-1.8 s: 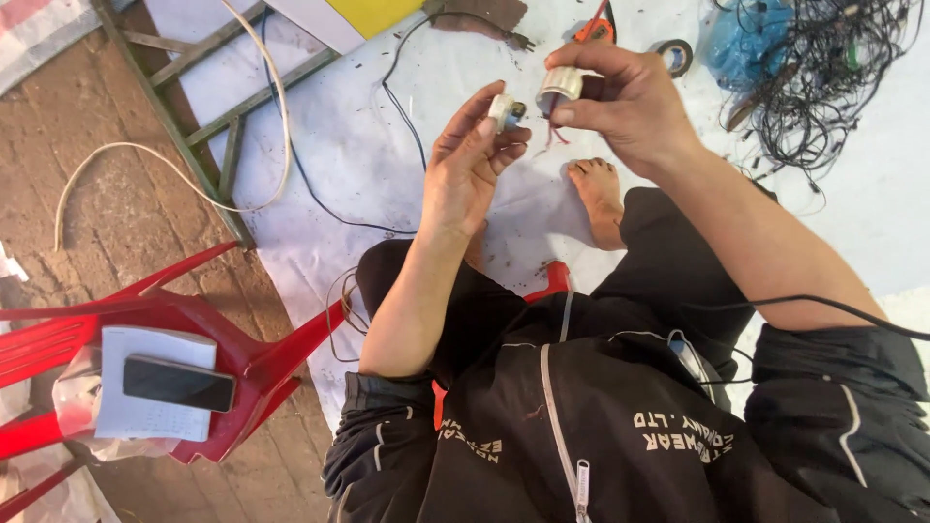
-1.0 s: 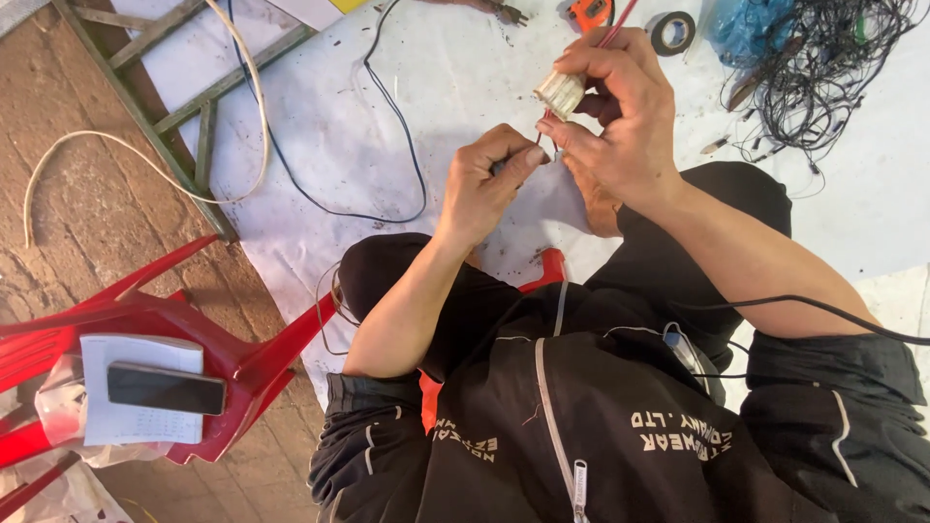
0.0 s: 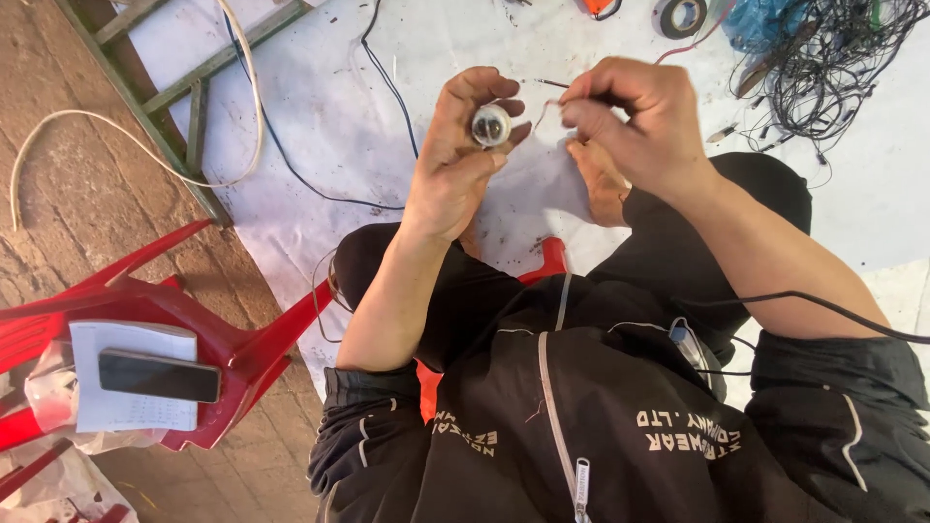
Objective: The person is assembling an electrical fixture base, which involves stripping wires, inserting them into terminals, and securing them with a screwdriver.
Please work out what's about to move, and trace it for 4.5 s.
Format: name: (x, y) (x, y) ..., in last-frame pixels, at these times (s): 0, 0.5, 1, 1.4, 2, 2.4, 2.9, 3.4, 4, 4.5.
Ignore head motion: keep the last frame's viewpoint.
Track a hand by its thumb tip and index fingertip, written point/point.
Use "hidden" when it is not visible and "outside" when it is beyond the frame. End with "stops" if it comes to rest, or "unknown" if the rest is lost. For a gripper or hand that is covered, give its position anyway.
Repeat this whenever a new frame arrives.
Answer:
round white lamp socket base with metal terminals: (490, 125) (517, 119) (524, 118) (522, 115) (531, 125) (530, 125) (537, 132) (537, 131) (531, 125) (541, 134)
red two-strand wire: (676, 51) (589, 84) (599, 71) (599, 73) (598, 77) (587, 84) (588, 87) (584, 97) stops
left hand: (501, 159)/(496, 78) (535, 151)/(519, 93) (531, 147)/(518, 81) (525, 142)/(512, 88) (511, 135)/(524, 90) (500, 119)/(529, 93) (523, 145)/(535, 109) (520, 135)/(538, 97) (535, 143)/(537, 98) (522, 136)/(541, 107)
right hand: (566, 112)/(567, 114) (566, 114)/(568, 112) (580, 101)/(580, 100) (578, 101)/(579, 101) (575, 107)/(577, 100) (567, 112)/(568, 107) (565, 116)/(569, 111) stops

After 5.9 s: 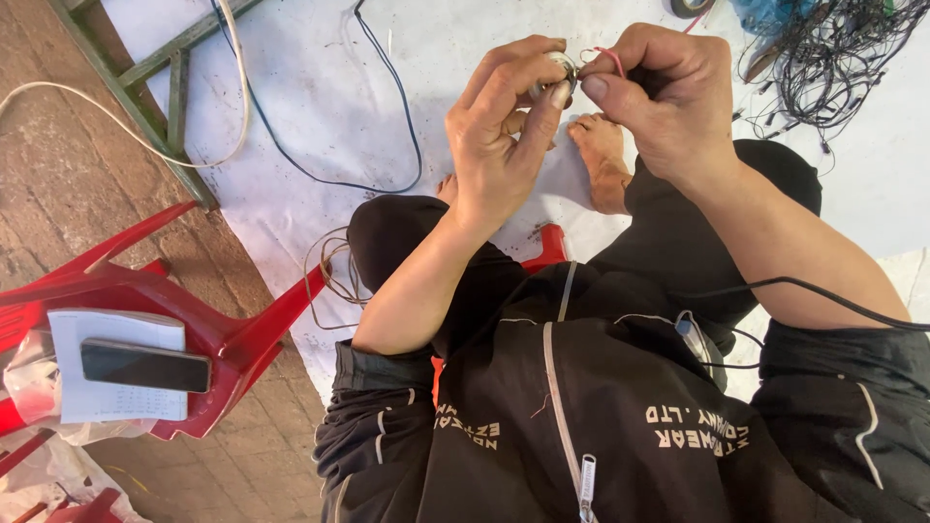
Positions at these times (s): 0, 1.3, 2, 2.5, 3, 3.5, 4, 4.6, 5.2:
round white lamp socket base with metal terminals: (558, 76) (567, 87) (581, 62) (587, 73) (585, 95) (574, 104) (570, 113) (567, 116) (560, 108)
red two-strand wire: (613, 60) (595, 81) (624, 34) (622, 37) (624, 46) (609, 58) (605, 59) (615, 65) (612, 75)
left hand: (565, 93)/(562, 75) (567, 89)/(574, 72) (574, 66)/(586, 60) (584, 74)/(580, 71) (584, 89)/(586, 88) (569, 106)/(568, 103) (566, 108)/(567, 113) (592, 139)/(565, 94) (571, 124)/(567, 112)
right hand: (590, 87)/(599, 89) (585, 75)/(590, 75) (596, 65)/(606, 58) (593, 70)/(606, 61) (594, 85)/(605, 79) (582, 98)/(593, 91) (571, 103)/(583, 92) (586, 110)/(595, 96) (587, 105)/(589, 84)

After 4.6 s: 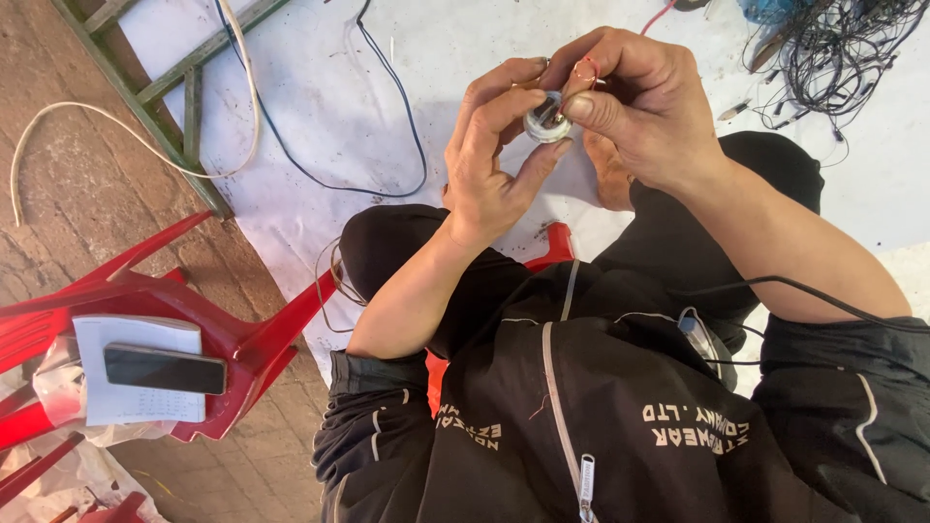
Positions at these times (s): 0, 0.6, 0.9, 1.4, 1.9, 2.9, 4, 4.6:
round white lamp socket base with metal terminals: (546, 119) (539, 111) (535, 108) (534, 116) (546, 119) (530, 131) (541, 104) (533, 100)
red two-strand wire: (590, 67) (588, 77) (572, 76) (573, 51) (560, 71) (547, 58) (544, 51) (557, 40)
left hand: (574, 141)/(543, 98) (553, 126)/(545, 116) (550, 131)/(517, 81) (545, 116)/(534, 97) (509, 104)/(519, 75) (531, 116)/(513, 79) (536, 115)/(521, 90) (555, 120)/(535, 85)
right hand: (564, 112)/(573, 98) (566, 107)/(567, 86) (560, 102)/(568, 66) (556, 107)/(563, 94) (576, 94)/(576, 98) (553, 119)/(567, 119) (549, 87)/(561, 94) (551, 95)/(559, 93)

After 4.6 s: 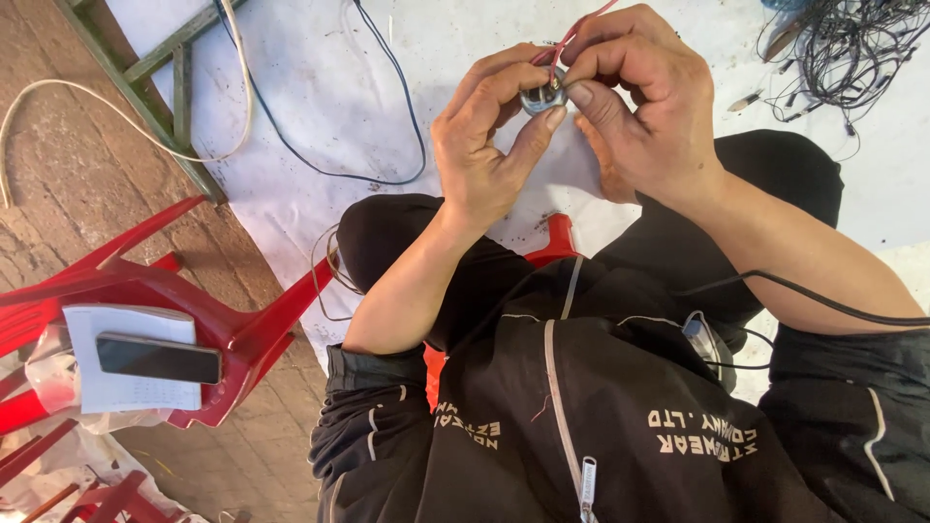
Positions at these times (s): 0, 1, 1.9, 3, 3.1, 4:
round white lamp socket base with metal terminals: (542, 96) (546, 121) (544, 135) (533, 117) (532, 119) (544, 91)
red two-strand wire: (570, 33) (565, 74) (569, 81) (643, 27) (645, 26) (655, 32)
left hand: (564, 117)/(545, 80) (546, 138)/(547, 98) (526, 126)/(539, 102) (546, 128)/(545, 113) (543, 133)/(545, 116) (544, 116)/(548, 103)
right hand: (561, 91)/(569, 89) (562, 88)/(574, 93) (574, 105)/(578, 104) (559, 106)/(564, 113) (554, 109)/(564, 113) (562, 106)/(568, 104)

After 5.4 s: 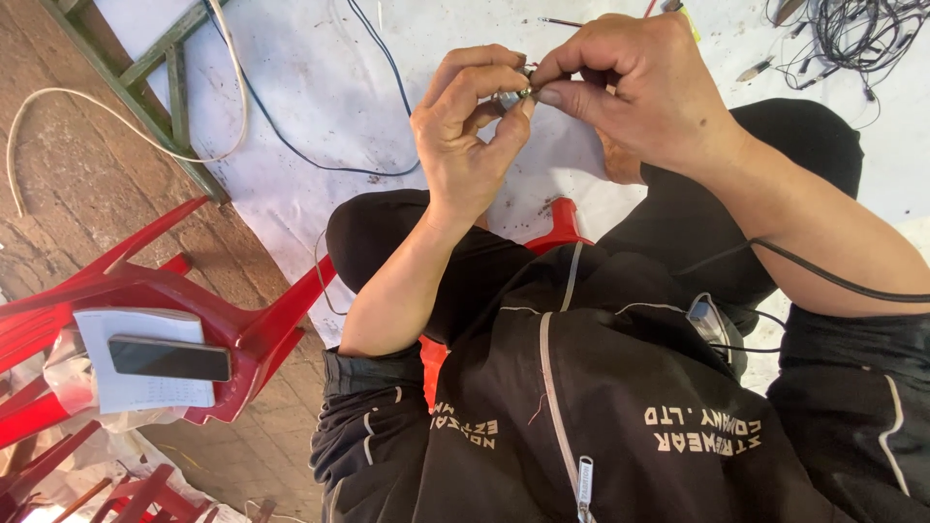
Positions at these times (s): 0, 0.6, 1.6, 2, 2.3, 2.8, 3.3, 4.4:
round white lamp socket base with metal terminals: (517, 89) (523, 99) (531, 125) (531, 129) (525, 127) (528, 98) (518, 96) (525, 117)
red two-strand wire: (648, 10) (687, 12) (697, 18) (678, 20) (678, 25) (693, 29) (666, 25) (684, 27)
left hand: (529, 106)/(525, 86) (537, 117)/(528, 91) (527, 130)/(520, 111) (534, 138)/(523, 119) (533, 139)/(532, 124) (534, 113)/(527, 75) (522, 120)/(514, 61) (534, 139)/(532, 83)
right hand: (546, 97)/(543, 81) (558, 99)/(560, 91) (556, 101)/(552, 101) (555, 106)/(558, 103) (555, 118)/(557, 110) (555, 105)/(556, 100) (546, 103)/(550, 96) (540, 117)/(558, 101)

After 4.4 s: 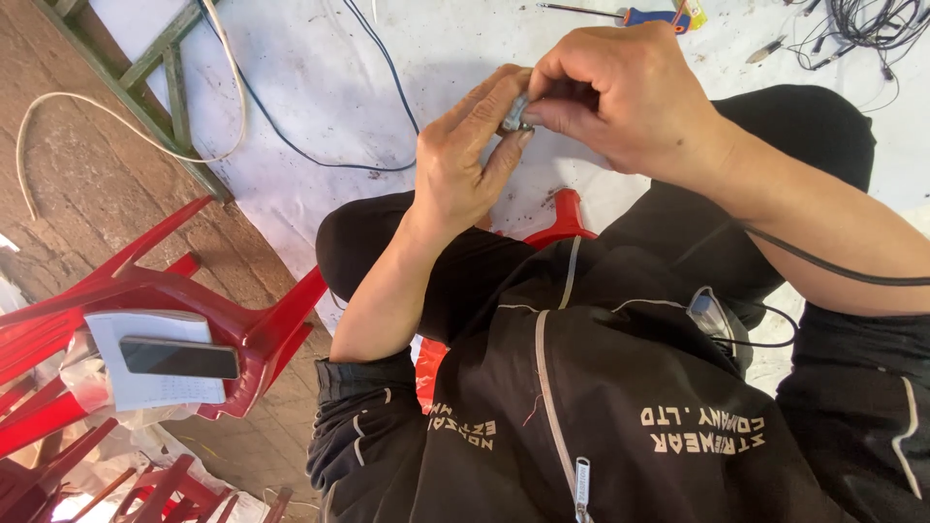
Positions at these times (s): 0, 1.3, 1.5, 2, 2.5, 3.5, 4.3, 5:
round white lamp socket base with metal terminals: (516, 113) (492, 99) (482, 104) (490, 66) (456, 37) (311, 49) (320, 48) (321, 46)
red two-strand wire: (679, 13) (544, 33) (512, 24) outside outside hidden hidden hidden
screwdriver with blue and orange handle: (619, 16) (619, 16) (619, 16) outside outside (444, 200) (478, 181) (497, 167)
left hand: (526, 135)/(520, 78) (479, 116)/(479, 80) (466, 117)/(472, 60) (473, 72)/(487, 37) (434, 42)/(455, 3) (328, 59)/(282, 17) (351, 56)/(289, 16) (355, 52)/(282, 19)
right hand: (530, 113)/(547, 97) (663, 54)/(661, 28) (703, 44)/(708, 29) (662, 68)/(665, 36) (669, 59)/(671, 36) (613, 154)/(630, 112) stops

